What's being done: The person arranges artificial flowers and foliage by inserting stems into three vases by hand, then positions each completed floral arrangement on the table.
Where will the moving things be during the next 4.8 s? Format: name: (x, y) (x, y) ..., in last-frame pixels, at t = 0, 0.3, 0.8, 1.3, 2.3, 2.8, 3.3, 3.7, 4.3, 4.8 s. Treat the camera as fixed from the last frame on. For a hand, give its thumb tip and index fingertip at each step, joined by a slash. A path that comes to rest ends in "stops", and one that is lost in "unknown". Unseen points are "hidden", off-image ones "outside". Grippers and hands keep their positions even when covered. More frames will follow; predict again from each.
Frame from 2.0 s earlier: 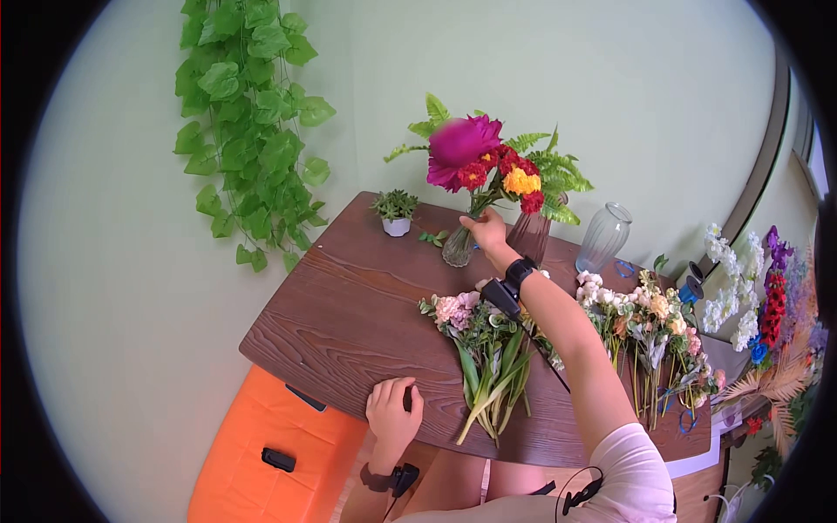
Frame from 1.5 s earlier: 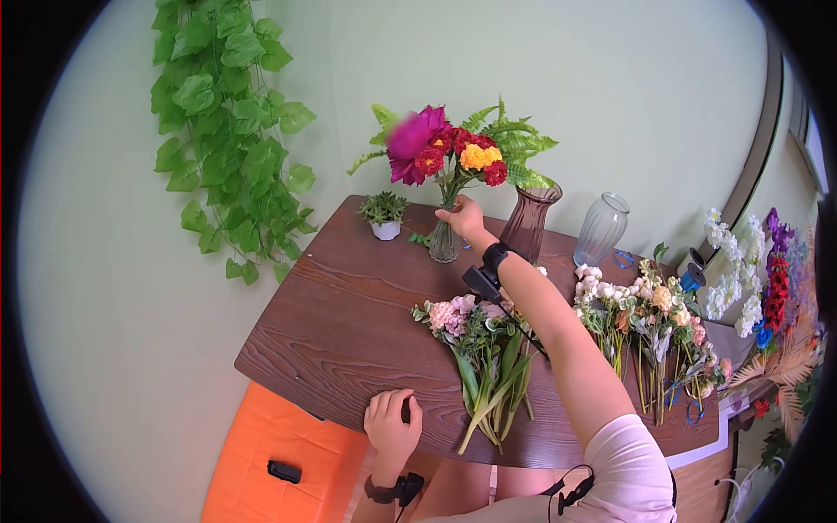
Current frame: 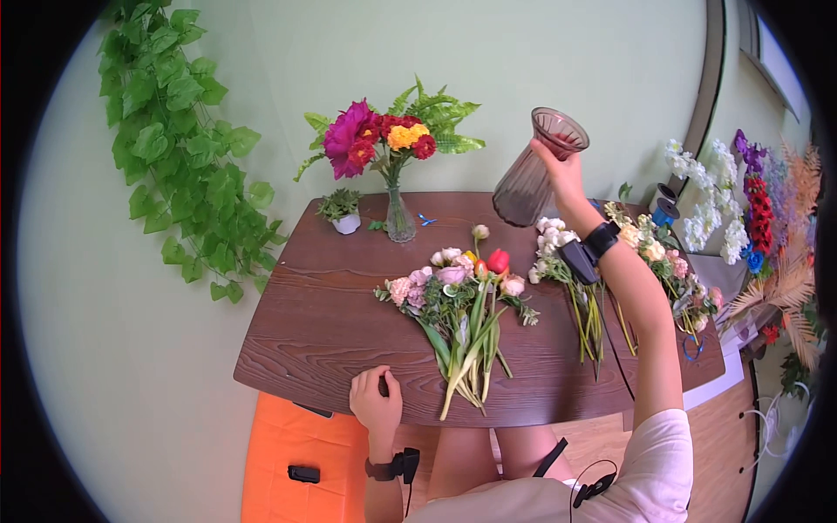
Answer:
ribbed purple glass vase: (534, 174) (580, 239) (574, 312) (571, 315) (571, 314) (567, 312) stops
red tulip: (481, 318) (481, 318) (481, 318) (481, 318) (481, 318) (491, 325) (499, 309) (470, 312) (429, 340) (425, 346)
left hand: (388, 375)/(385, 371) (389, 376)/(387, 371) (392, 378)/(389, 371) (390, 378)/(389, 373) (388, 376)/(387, 371) (489, 328)/(480, 318) (496, 280)/(491, 282) (418, 236)/(425, 232) (406, 285)/(405, 289) (412, 297)/(400, 291)
right hand: (534, 146)/(547, 140) (584, 208)/(591, 193) (571, 305)/(586, 279) (565, 308)/(582, 278) (572, 306)/(586, 284) (567, 303)/(584, 280) (568, 304)/(585, 277) (567, 311)/(583, 273) (489, 344)/(490, 321) (478, 319)/(485, 308)

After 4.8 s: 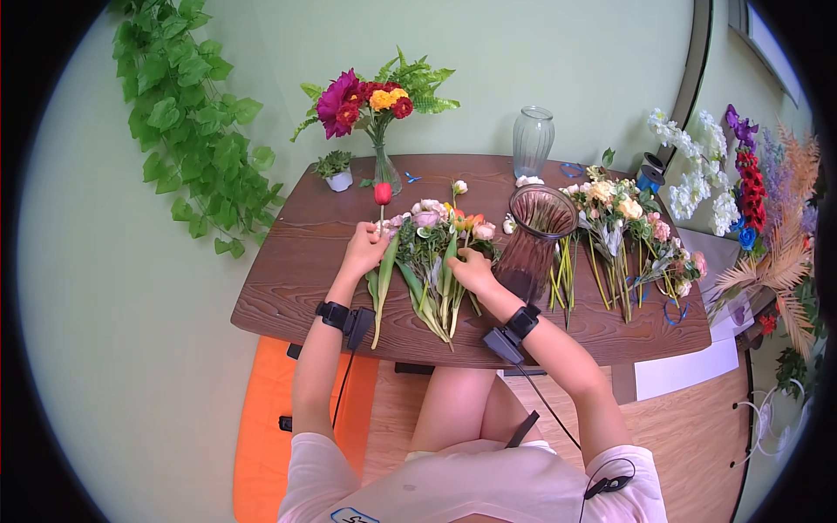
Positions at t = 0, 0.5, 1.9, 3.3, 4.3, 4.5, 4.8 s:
yellow tulip: (447, 208) hidden (419, 264) (391, 241) (390, 253) (394, 256) (412, 275)
orange tulip with bare stem: (456, 248) (456, 248) (456, 248) (461, 263) (462, 269) (453, 263) (448, 267)
orange tulip with leaves: (462, 268) (457, 253) (474, 273) (482, 266) stops
left hand: (389, 238)/(379, 234) (445, 251)/(442, 248) (429, 256)/(415, 242) (399, 215)/(394, 220) (386, 224)/(396, 231) (389, 227)/(399, 233) (410, 244)/(419, 252)
right hand: (449, 259)/(458, 252) (462, 253)/(460, 235) (455, 265)/(466, 238) (455, 266)/(454, 266) (455, 267)/(457, 249) (447, 277)/(446, 257) (449, 277)/(447, 269)

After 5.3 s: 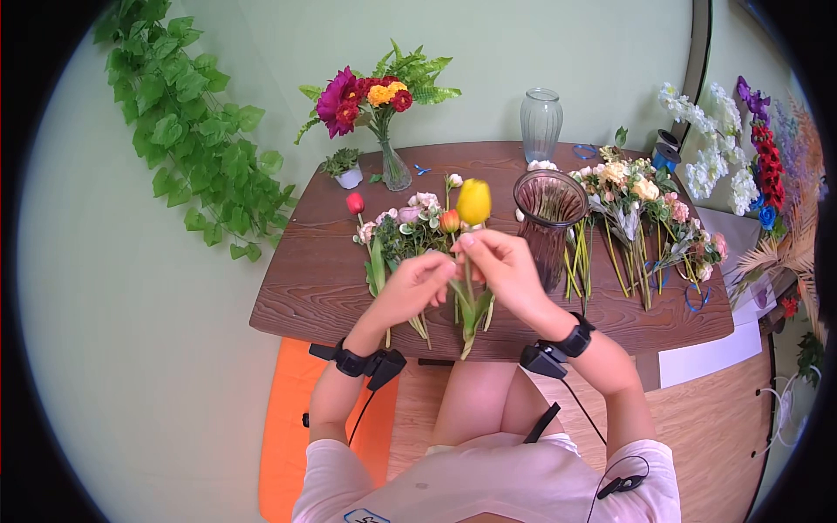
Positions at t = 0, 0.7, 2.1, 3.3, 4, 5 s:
red tulip: (374, 264) (374, 263) (542, 147) (531, 176) stops
yellow tulip: (469, 281) (594, 204) (600, 168) (567, 197) stops
left hand: (451, 266)/(460, 274) (376, 245)/(367, 251) (521, 140)/(522, 149) (528, 171)/(526, 179) (525, 178)/(525, 178) (505, 173)/(506, 169)
right hand: (466, 239)/(455, 252) (680, 139)/(652, 124) (629, 120)/(607, 114) (580, 176)/(578, 169) (579, 183)/(579, 178) (580, 195)/(582, 180)

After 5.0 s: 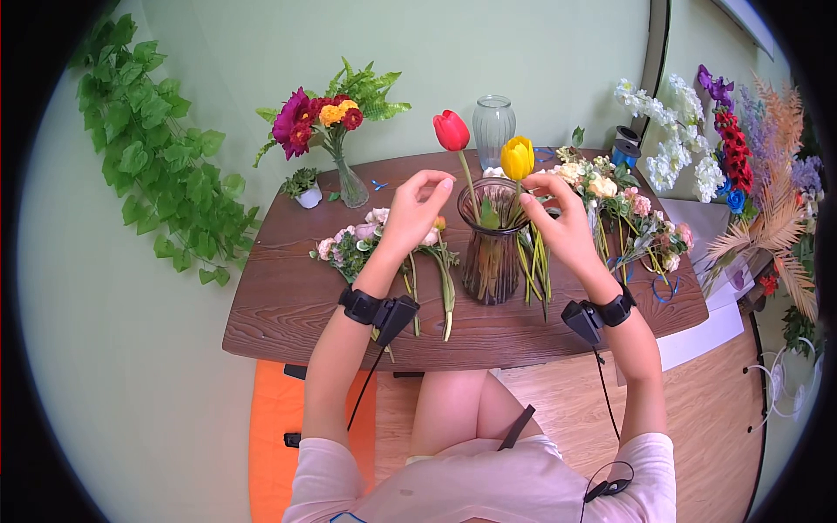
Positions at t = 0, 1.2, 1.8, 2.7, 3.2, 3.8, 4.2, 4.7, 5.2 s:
yellow tulip: (507, 207) (508, 200) (500, 204) (526, 194) (520, 203) stops
orange tulip with bare stem: (413, 278) (413, 278) (413, 278) (413, 278) (413, 278) (413, 278) (416, 277) (413, 274) (432, 258)
left hand: (449, 185)/(451, 180) (467, 184)/(470, 191) (467, 183)/(471, 185) (466, 186)/(467, 187) (467, 186)/(468, 186) (446, 182)/(450, 182) (420, 256)/(409, 259) (415, 255)/(402, 258) (424, 226)/(424, 240)
right hand: (524, 200)/(526, 185) (511, 187)/(518, 186) (506, 192)/(516, 189) (506, 149)/(517, 166) (505, 185)/(517, 195) (504, 193)/(511, 192) (515, 189)/(527, 171) (558, 200)/(563, 178) (524, 231)/(515, 213)

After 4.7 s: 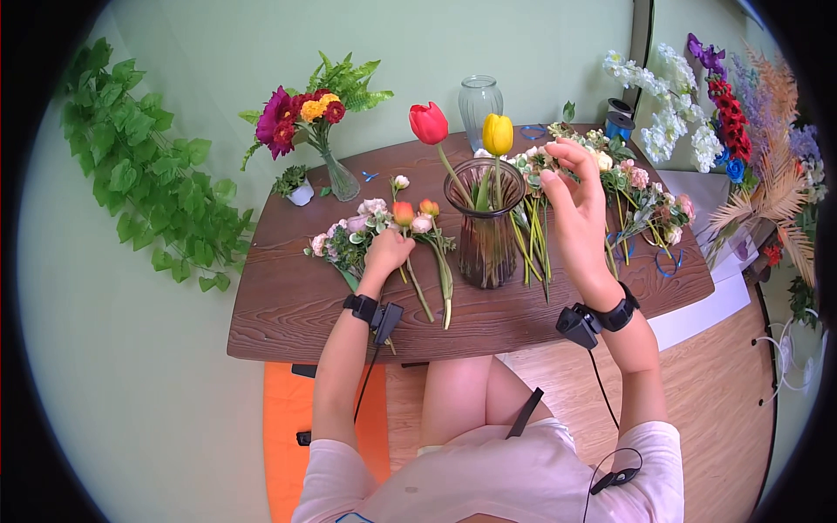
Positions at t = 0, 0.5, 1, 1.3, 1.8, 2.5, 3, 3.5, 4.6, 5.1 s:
orange tulip with bare stem: (408, 263) (411, 248) (517, 247) (549, 213) (574, 127) (524, 139) (506, 176) (511, 186) (501, 182) (476, 225)
left hand: (410, 243)/(397, 248) (406, 215)/(408, 229) (524, 227)/(525, 222) (528, 214)/(531, 211) (463, 183)/(471, 172) (465, 195)/(496, 183) (465, 195)/(491, 175) (460, 190)/(475, 166) (459, 188)/(466, 166) (456, 188)/(464, 166)
right hand: (547, 176)/(550, 153) (511, 211)/(500, 193) (535, 214)/(518, 203) (568, 186)/(553, 170) (638, 112)/(618, 97) (542, 129)/(533, 118) (507, 163)/(500, 149) (511, 178)/(511, 157) (503, 173)/(504, 156) (480, 224)/(481, 205)

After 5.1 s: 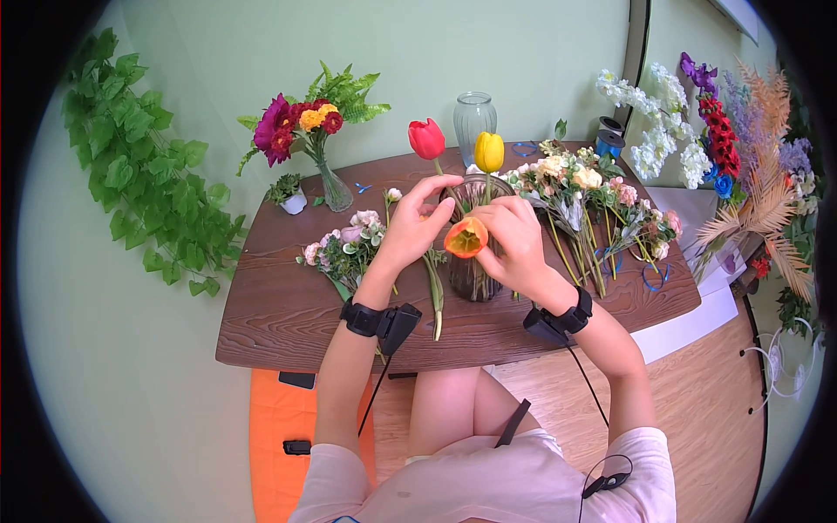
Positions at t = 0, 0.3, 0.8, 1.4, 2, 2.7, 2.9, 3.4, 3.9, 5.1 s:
yellow tulip: (487, 191) (487, 191) (487, 199) (501, 202) stops
orange tulip with bare stem: (471, 239) (468, 238) (466, 236) (462, 230) (452, 224) (456, 225) (456, 226) (439, 174) (448, 178) (454, 219)
left hand: (451, 203)/(459, 182) (451, 203)/(461, 188) (463, 241)/(472, 209) (457, 233)/(464, 214) (463, 231)/(458, 214) (464, 238)/(459, 217) (464, 238)/(460, 213) (426, 171)/(423, 161) (441, 174)/(439, 164) (457, 228)/(450, 197)
right hand: (473, 238)/(475, 220) (478, 238)/(477, 219) (490, 181)/(497, 166) (485, 184)/(491, 189) (491, 184)/(494, 179) (490, 189)/(496, 173) (491, 190)/(495, 175) (493, 187)/(495, 187) stops

